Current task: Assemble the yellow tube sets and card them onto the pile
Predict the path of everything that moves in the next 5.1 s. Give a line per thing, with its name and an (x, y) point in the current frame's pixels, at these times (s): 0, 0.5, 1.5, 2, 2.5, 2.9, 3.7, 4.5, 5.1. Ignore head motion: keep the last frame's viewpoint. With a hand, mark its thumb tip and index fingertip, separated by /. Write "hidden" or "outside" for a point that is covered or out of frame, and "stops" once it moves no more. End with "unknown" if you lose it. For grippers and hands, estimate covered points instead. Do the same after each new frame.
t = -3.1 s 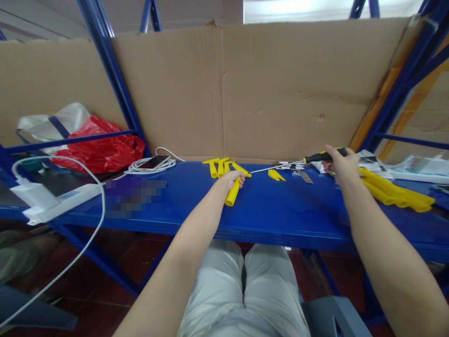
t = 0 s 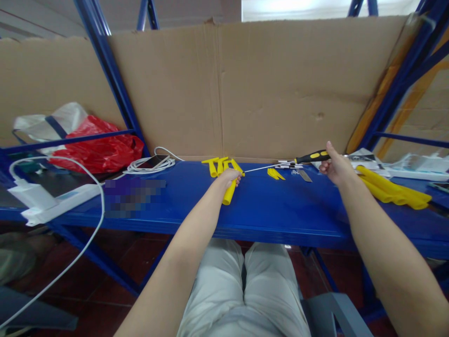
right hand: (324, 140)/(328, 154) (330, 142)/(323, 151) (326, 139)/(325, 151) (326, 146)/(325, 152) (322, 142)/(325, 151) (325, 142)/(327, 152) (324, 141)/(320, 148) unknown

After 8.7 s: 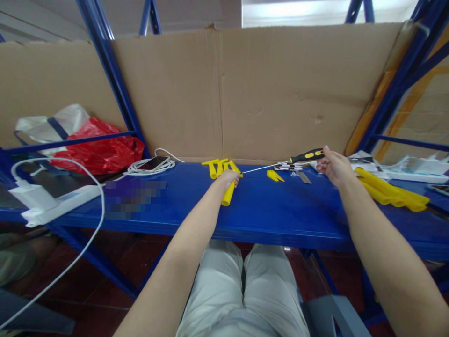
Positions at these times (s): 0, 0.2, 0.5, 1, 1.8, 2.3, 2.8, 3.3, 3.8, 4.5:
black and yellow screwdriver: (293, 160) (293, 160) (296, 159) (297, 163) (278, 185) (276, 187) stops
yellow T-shaped tube handle: (230, 188) (230, 188) (231, 188) (231, 188) (231, 188) (232, 188) (233, 188) (249, 179) (253, 177) (254, 177)
left hand: (240, 177)/(241, 175) (240, 177)/(241, 175) (242, 176)/(241, 175) (239, 177)/(241, 176) (241, 177)/(242, 176) (241, 177)/(242, 176) (243, 177)/(243, 170) (246, 185)/(256, 175) stops
right hand: (321, 143)/(324, 155) (320, 145)/(323, 154) (321, 148)/(325, 153) (320, 151)/(323, 154) (299, 188)/(297, 181) (296, 190)/(297, 183) (295, 191)/(292, 184) (292, 181)/(295, 182) unknown

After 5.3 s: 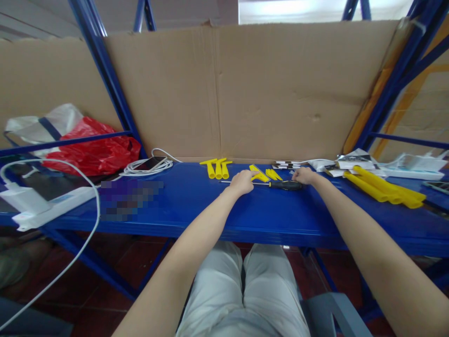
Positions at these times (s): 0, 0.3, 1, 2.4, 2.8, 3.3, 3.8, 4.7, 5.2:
yellow T-shaped tube handle: (253, 176) (254, 176) (256, 173) (254, 172) (255, 170) (254, 171) (246, 185) stops
left hand: (249, 182)/(258, 172) (249, 182)/(258, 172) (251, 180)/(261, 170) (251, 178)/(260, 169) (250, 179)/(261, 166) (247, 179)/(261, 166) (251, 182)/(252, 163) stops

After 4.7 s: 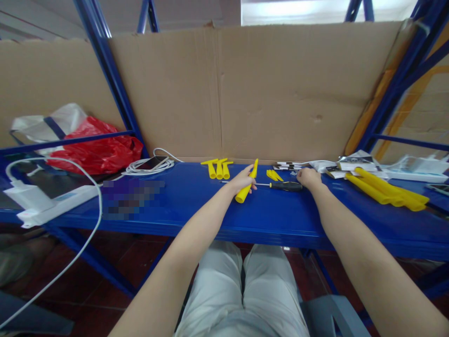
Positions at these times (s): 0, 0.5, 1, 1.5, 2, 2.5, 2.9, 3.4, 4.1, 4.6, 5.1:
black and yellow screwdriver: (273, 185) (273, 185) (273, 185) (273, 185) (273, 185) (273, 185) (274, 185) (283, 166) (286, 159) (285, 156) (291, 154)
left hand: (255, 183)/(254, 163) (256, 181)/(254, 164) (261, 186)/(264, 167) (263, 184)/(264, 166) (262, 183)/(263, 166) (259, 180)/(258, 163) (254, 176)/(250, 162) (251, 174)/(244, 162) (250, 175)/(245, 162) (249, 175)/(244, 162) (251, 177)/(247, 164)
right hand: (299, 176)/(297, 177) (298, 175)/(294, 176) (268, 166)/(273, 164) (265, 167)/(270, 166) (264, 166)/(270, 165) (269, 172)/(272, 170) (282, 189)/(284, 184) (292, 162)/(296, 161) (305, 141)/(308, 151) (300, 146)/(308, 150) (307, 138)/(312, 146)

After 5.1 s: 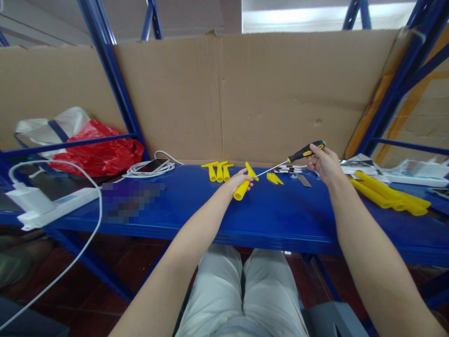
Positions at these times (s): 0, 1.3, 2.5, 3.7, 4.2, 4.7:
black and yellow screwdriver: (292, 158) (321, 155) (319, 155) (321, 156) (317, 155) hidden
right hand: (308, 142)/(312, 150) (350, 146)/(349, 146) (350, 146)/(346, 146) (351, 148)/(347, 148) (347, 147)/(343, 148) unknown

